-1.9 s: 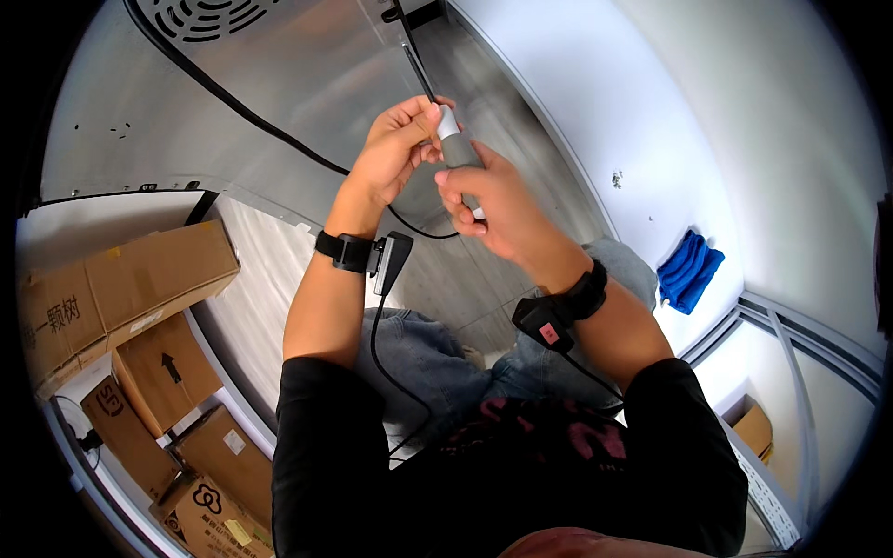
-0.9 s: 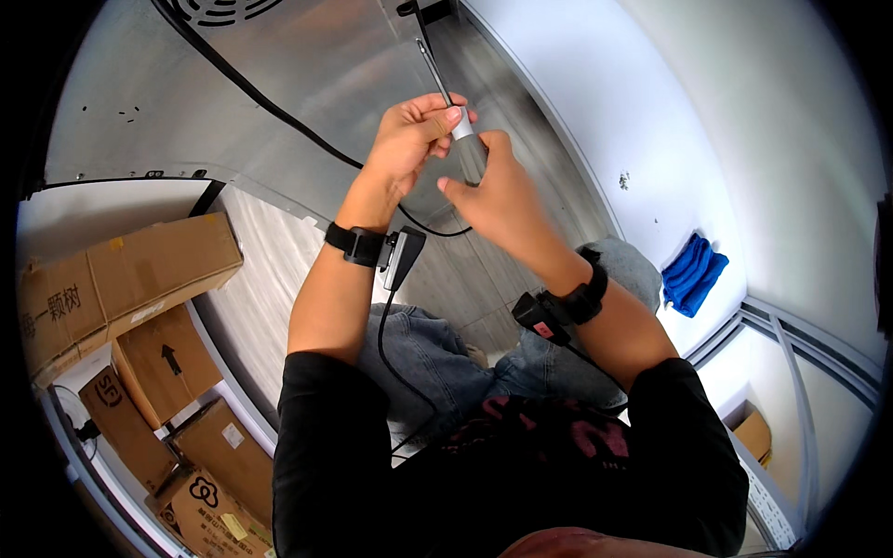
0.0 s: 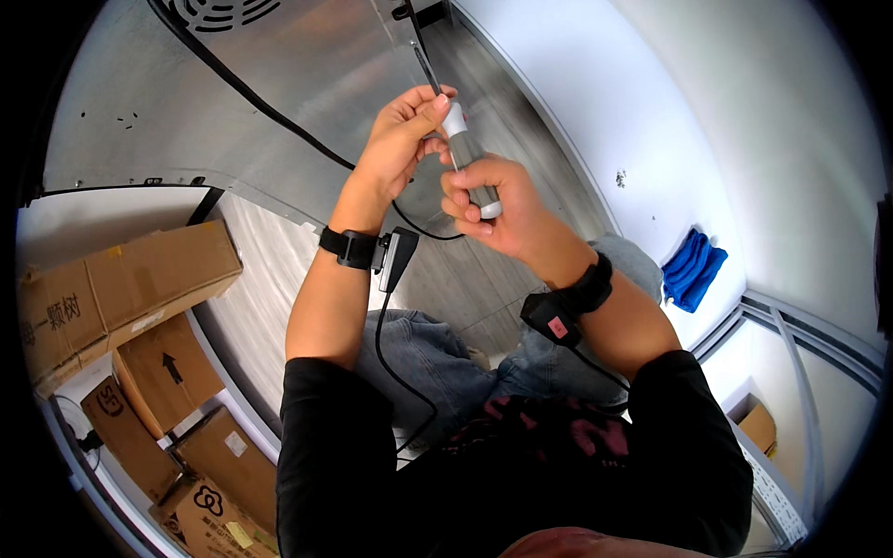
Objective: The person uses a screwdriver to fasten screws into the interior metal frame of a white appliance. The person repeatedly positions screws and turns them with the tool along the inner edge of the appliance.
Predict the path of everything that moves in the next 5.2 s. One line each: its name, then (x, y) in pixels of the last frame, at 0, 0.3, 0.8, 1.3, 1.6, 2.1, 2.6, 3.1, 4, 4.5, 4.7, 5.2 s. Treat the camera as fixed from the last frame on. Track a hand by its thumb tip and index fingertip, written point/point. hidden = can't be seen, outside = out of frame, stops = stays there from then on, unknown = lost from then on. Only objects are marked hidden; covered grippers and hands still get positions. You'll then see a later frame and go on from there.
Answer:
gray and white screwdriver: (453, 120) (562, 76) (671, 182) (664, 217) (664, 214) (647, 202) (555, 176) (545, 167) (443, 191) (389, 245) (400, 254) (367, 257)
small metal screw: hidden hidden hidden hidden (604, 176) (552, 160) (480, 143) (445, 165) (323, 182) (319, 186) (330, 192) (312, 175)
left hand: (443, 92)/(455, 97) (472, 105)/(484, 107) (583, 184)/(584, 175) (607, 172)/(610, 169) (607, 171)/(608, 170) (601, 149)/(602, 149) (467, 143)/(478, 139) (434, 165)/(445, 158) (313, 186)/(322, 174) (308, 188)/(318, 177) (322, 194)/(334, 182) (304, 173)/(317, 172)
right hand: (460, 176)/(455, 170) (564, 140)/(555, 125) (666, 201)/(660, 194) (655, 235)/(653, 226) (656, 232)/(654, 222) (644, 222)/(640, 213) (572, 190)/(567, 183) (564, 179)/(556, 162) (483, 216)/(476, 178) (414, 275)/(424, 243) (416, 285)/(430, 259) (379, 301)/(390, 271)

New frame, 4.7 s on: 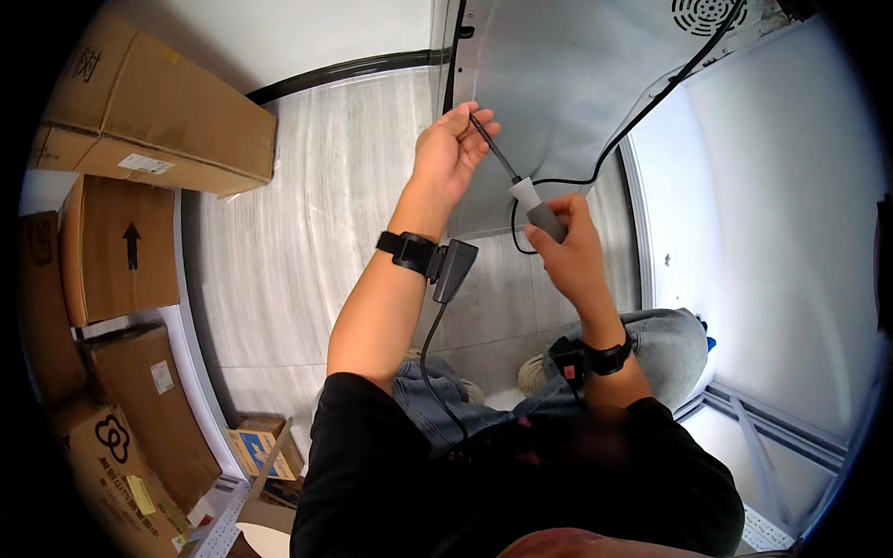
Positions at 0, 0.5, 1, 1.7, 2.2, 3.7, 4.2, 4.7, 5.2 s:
gray and white screwdriver: (525, 194) (493, 183) (482, 171) (478, 159) (469, 155) (468, 153) (469, 155) (472, 154) (479, 153)
small metal screw: (469, 113) (467, 86) (457, 68) (459, 65) (466, 69) (459, 66) stops
left hand: (462, 109)/(477, 107) (461, 80)/(473, 88) (453, 74)/(469, 77) (451, 70)/(467, 74) (451, 87)/(478, 93) (455, 81)/(471, 92) (456, 80)/(471, 91) stops
right hand: (531, 228)/(550, 211) (487, 232)/(508, 207) (472, 218)/(491, 199) (474, 199)/(484, 188) (493, 184)/(479, 184) (492, 178)/(461, 198) (493, 183)/(460, 201) (494, 185)/(469, 202) (503, 182)/(481, 194)

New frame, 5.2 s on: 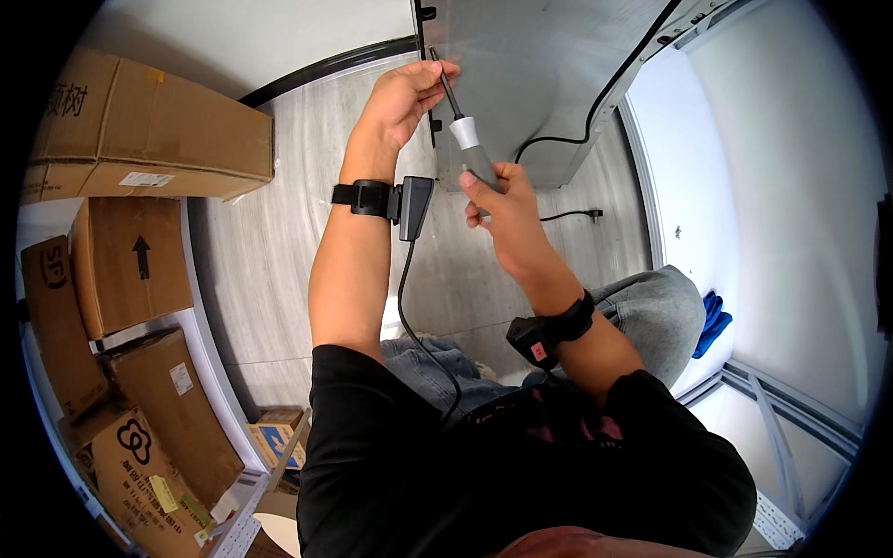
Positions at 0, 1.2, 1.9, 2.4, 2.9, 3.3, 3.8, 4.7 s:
gray and white screwdriver: (465, 133) (460, 130) (468, 133) (580, 124) (731, 204) (705, 242) (692, 253) (674, 237)
small metal screw: hidden hidden hidden hidden hidden hidden (670, 202) (672, 171)
left hand: (438, 61)/(451, 65) (435, 56)/(450, 62) (435, 65)/(449, 54) (442, 76)/(455, 66) (472, 95)/(479, 93) (644, 201)/(646, 198) (670, 205)/(674, 200) (670, 167)/(673, 173)
right hand: (490, 160)/(470, 174) (487, 143)/(462, 163) (497, 151)/(465, 167) (608, 155)/(596, 158) (740, 231)/(723, 216) (702, 255)/(698, 253) (688, 265)/(685, 264) (674, 252)/(674, 246)

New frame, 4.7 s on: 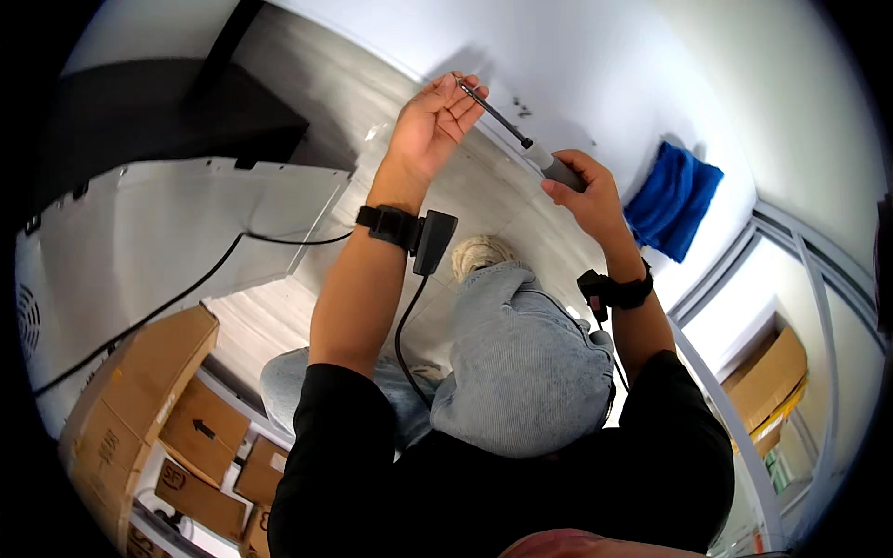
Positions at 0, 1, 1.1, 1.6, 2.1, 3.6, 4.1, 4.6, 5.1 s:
gray and white screwdriver: (539, 155) (353, 160) (336, 163) (269, 171) (292, 179) (292, 171) stops
small metal screw: (456, 78) (268, 163) (256, 163) (232, 146) (237, 130) (210, 140) (210, 142) (217, 133) (216, 131)
left hand: (448, 75)/(462, 77) (259, 165)/(270, 156) (248, 168)/(261, 160) (229, 148)/(244, 145) (229, 134)/(244, 127) (234, 134)/(248, 122) (237, 133)/(254, 123) (239, 131)/(253, 120) (232, 134)/(248, 126)
right hand: (544, 184)/(551, 164) (380, 177)/(373, 141) (368, 181)/(361, 147) (302, 189)/(301, 154) (301, 230)/(309, 191) (306, 204)/(332, 179) (313, 197)/(333, 176) (326, 195)/(347, 175) (331, 193)/(349, 193)

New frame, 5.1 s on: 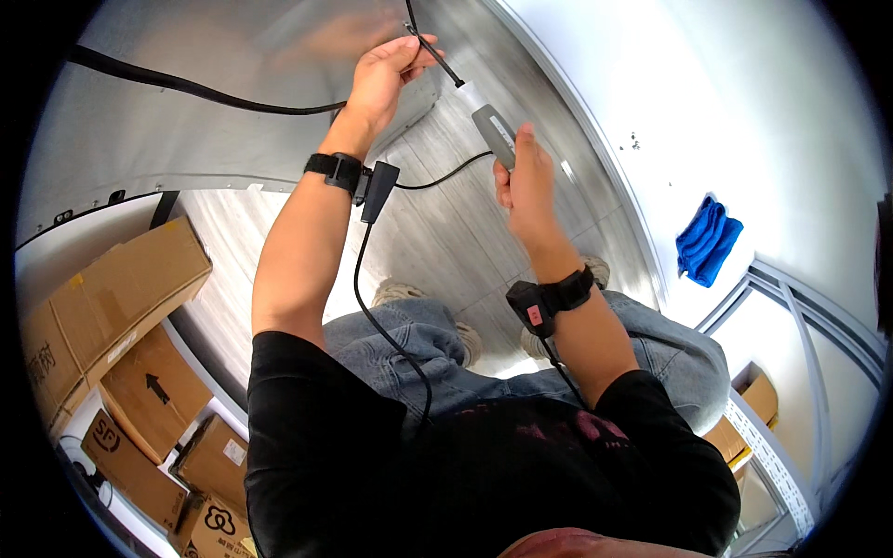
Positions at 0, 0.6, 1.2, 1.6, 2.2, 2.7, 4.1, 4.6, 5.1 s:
gray and white screwdriver: (470, 98) (470, 99) (473, 97) (472, 98) (468, 98) (465, 99) (463, 111) (549, 97) (641, 182)
left hand: (418, 37)/(433, 41) (420, 38)/(436, 36) (422, 37)/(436, 36) (425, 38)/(435, 37) (422, 37)/(434, 40) (422, 41)/(433, 43) (425, 40)/(434, 38) (474, 54)/(483, 57) (604, 145)/(606, 132)
right hand: (506, 135)/(506, 146) (506, 128)/(507, 134) (526, 122)/(503, 132) (517, 123)/(498, 132) (510, 123)/(489, 146) (504, 125)/(478, 148) (501, 139)/(466, 157) (576, 141)/(557, 125) (638, 220)/(644, 203)

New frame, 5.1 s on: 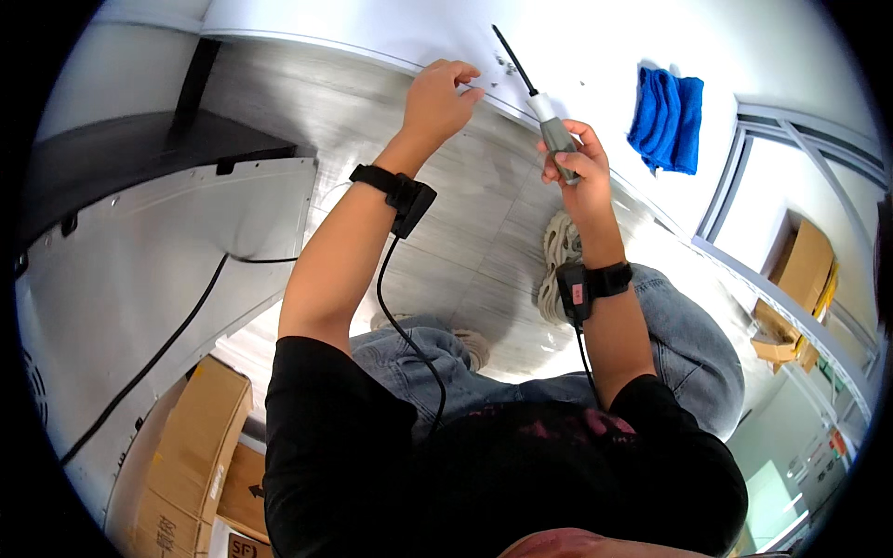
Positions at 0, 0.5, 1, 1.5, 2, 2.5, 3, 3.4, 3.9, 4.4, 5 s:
gray and white screwdriver: (541, 107) (553, 132) (476, 132) (324, 232) (293, 307) (265, 328) (269, 362) (257, 363) (254, 354) (250, 358) (246, 358)
small metal screw: (476, 85) (488, 84) (362, 150) (234, 251) (216, 355) (204, 359) (208, 356) (196, 334) (190, 330) (182, 334) (180, 355)
left hand: (480, 89)/(474, 74) (487, 80)/(483, 77) (414, 69)/(422, 70) (228, 235)/(234, 229) (209, 359)/(211, 350) (199, 365)/(202, 349) (205, 358)/(209, 352) (192, 335)/(197, 331) (188, 331)/(191, 326) (185, 336)/(188, 328) (185, 339)/(188, 326)
right hand: (561, 154)/(560, 128) (566, 176)/(568, 151) (504, 175)/(499, 144) (375, 234)/(349, 214) (332, 297)/(308, 288) (306, 322)/(281, 311) (309, 366)/(292, 350) (294, 375)/(281, 353) (285, 387)/(275, 363) (279, 390)/(270, 365) (273, 387)/(271, 371)

